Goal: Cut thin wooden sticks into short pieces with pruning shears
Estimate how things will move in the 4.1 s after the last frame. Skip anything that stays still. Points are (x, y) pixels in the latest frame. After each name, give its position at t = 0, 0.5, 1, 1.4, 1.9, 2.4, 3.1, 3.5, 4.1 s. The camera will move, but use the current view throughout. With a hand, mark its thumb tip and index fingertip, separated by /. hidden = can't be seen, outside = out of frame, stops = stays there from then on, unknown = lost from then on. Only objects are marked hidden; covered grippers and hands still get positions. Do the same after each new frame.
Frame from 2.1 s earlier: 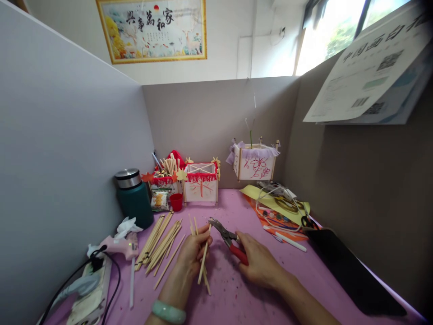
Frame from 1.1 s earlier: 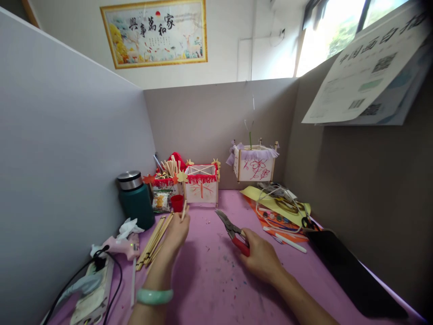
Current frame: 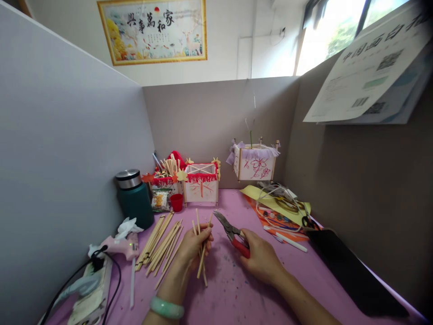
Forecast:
right hand: (244, 254)/(239, 239) (242, 254)/(238, 237) (243, 257)/(237, 238) (243, 254)/(238, 237) (244, 257)/(237, 236) (243, 256)/(237, 235) (240, 261)/(237, 232) (243, 261)/(240, 249) (240, 260)/(236, 229)

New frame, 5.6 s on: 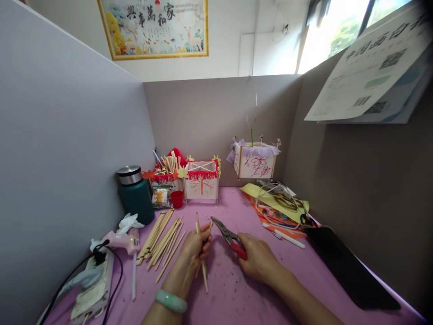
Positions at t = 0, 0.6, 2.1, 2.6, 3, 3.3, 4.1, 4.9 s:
thin wooden stick: (204, 250) (212, 241) (203, 240) (204, 242) (203, 243) (202, 240) (194, 248) (170, 232)
thin wooden stick: (202, 247) (201, 243) (202, 245) (202, 243) (202, 245) (201, 244) (193, 237) (209, 243)
left hand: (211, 231)/(213, 225) (212, 223)/(211, 218) (211, 225)/(215, 220) (211, 227)/(214, 221) (210, 227)/(212, 222) (209, 226)/(212, 221) (203, 226)/(204, 222) (214, 226)/(218, 226)
right hand: (241, 255)/(238, 247) (225, 252)/(224, 241) (241, 250)/(236, 228) (241, 255)/(236, 240) (242, 253)/(238, 244) (241, 256)/(235, 236) (242, 250)/(241, 242) (241, 251)/(238, 238)

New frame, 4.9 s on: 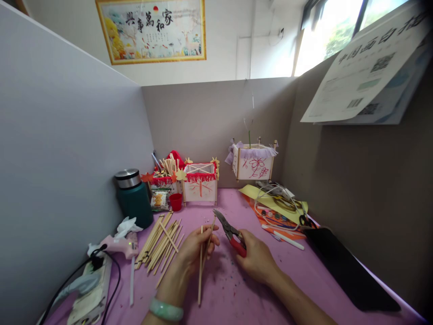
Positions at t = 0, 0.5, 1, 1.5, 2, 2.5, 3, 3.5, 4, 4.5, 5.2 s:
red-handled pruning shears: (231, 235) (231, 234) (231, 235) (229, 237) (229, 237) (226, 240) stops
thin wooden stick: (208, 246) (214, 245) (206, 248) (198, 250) stops
left hand: (212, 228)/(217, 229) (207, 228)/(207, 226) unknown
right hand: (240, 253)/(237, 241) (240, 254)/(236, 239) (240, 256)/(236, 241) (240, 256)/(237, 242) (238, 256)/(235, 240) (236, 262)/(233, 232) (238, 260)/(234, 248) (237, 262)/(233, 230) (239, 261)/(234, 249) (239, 267)/(233, 231) (239, 261)/(234, 250)

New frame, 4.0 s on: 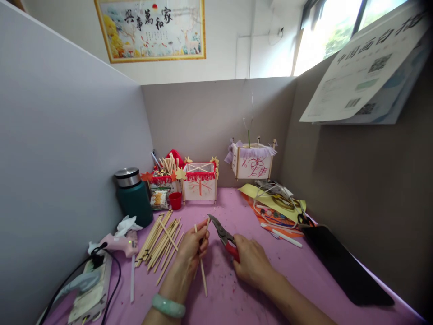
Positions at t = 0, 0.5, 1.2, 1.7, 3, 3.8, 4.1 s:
red-handled pruning shears: (225, 238) (224, 239) (226, 238) (224, 240) (241, 233) (228, 235) (227, 238)
thin wooden stick: (201, 249) (201, 250) (200, 250) (200, 251) (217, 243) (200, 249) (200, 251)
left hand: (209, 226)/(210, 221) (209, 227)/(210, 224) (210, 227)/(210, 222) (210, 228)/(211, 224) (213, 227)/(218, 233) (209, 227)/(211, 221) (210, 229)/(211, 223)
right hand: (239, 259)/(234, 247) (238, 264)/(232, 229) (239, 258)/(234, 247) (238, 265)/(231, 234) (236, 252)/(234, 240) (235, 257)/(232, 237) (235, 260)/(231, 241)

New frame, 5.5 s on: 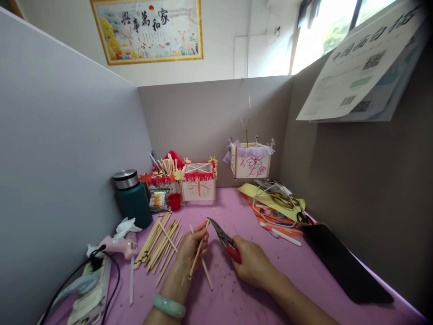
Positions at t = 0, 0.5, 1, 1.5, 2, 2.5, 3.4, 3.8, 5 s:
red-handled pruning shears: (225, 240) (224, 240) (226, 239) (227, 236) (257, 219) (245, 225) (229, 236) stops
thin wooden stick: (198, 251) (198, 251) (195, 244) (194, 243) (210, 267) (200, 256) (194, 252) stops
thin wooden stick: (201, 257) (201, 256) (203, 250) (208, 249) (229, 256) (209, 247) (199, 239) (200, 241) (203, 243)
left hand: (207, 230)/(209, 222) (208, 230)/(209, 223) (200, 219)/(201, 216) (190, 220)/(192, 218) (231, 241)/(226, 245) (216, 231)/(218, 223) (206, 232)/(209, 225) (206, 228)/(209, 223) (210, 227)/(209, 222)
right hand: (237, 260)/(233, 251) (237, 263)/(230, 247) (223, 259)/(223, 251) (220, 257)/(223, 247) (245, 225)/(248, 219) (239, 238)/(240, 229) (240, 255)/(238, 244) stops

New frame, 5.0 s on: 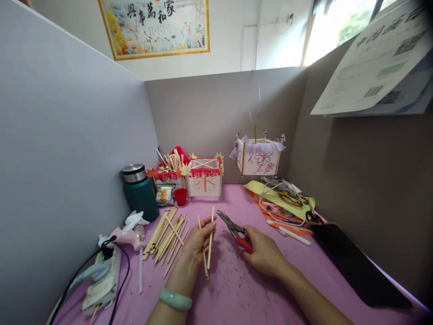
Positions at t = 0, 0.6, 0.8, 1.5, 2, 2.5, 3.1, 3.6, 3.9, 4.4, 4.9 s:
red-handled pruning shears: (235, 231) (235, 232) (234, 234) (237, 233) (235, 233) (234, 235) (236, 234) (264, 220) (265, 220) (254, 222) (237, 230)
thin wooden stick: (202, 246) (205, 249) (204, 250) (203, 249) (204, 249) (204, 252) (206, 246) (210, 249) (205, 249) (209, 255) (204, 249)
thin wooden stick: (210, 238) (212, 244) (212, 245) (211, 243) (210, 246) (210, 246) (218, 232) (230, 223) (230, 227) (218, 241) (207, 235)
left hand: (217, 222)/(216, 218) (218, 224)/(219, 217) (218, 228)/(219, 219) (216, 229)/(217, 219) (217, 228)/(217, 219) (219, 227)/(216, 218) (216, 218)/(214, 225) (224, 222)/(223, 219) (218, 223)/(224, 222) (229, 233)/(234, 231) (215, 223)/(218, 220)
right hand: (246, 250)/(244, 239) (243, 250)/(239, 231) (243, 251)/(239, 232) (246, 250)/(242, 241) (246, 250)/(242, 241) (245, 252)/(240, 234) (231, 251)/(230, 242) (253, 226)/(253, 223) (257, 228)/(254, 224) (247, 234)/(246, 226) (246, 249)/(240, 230)

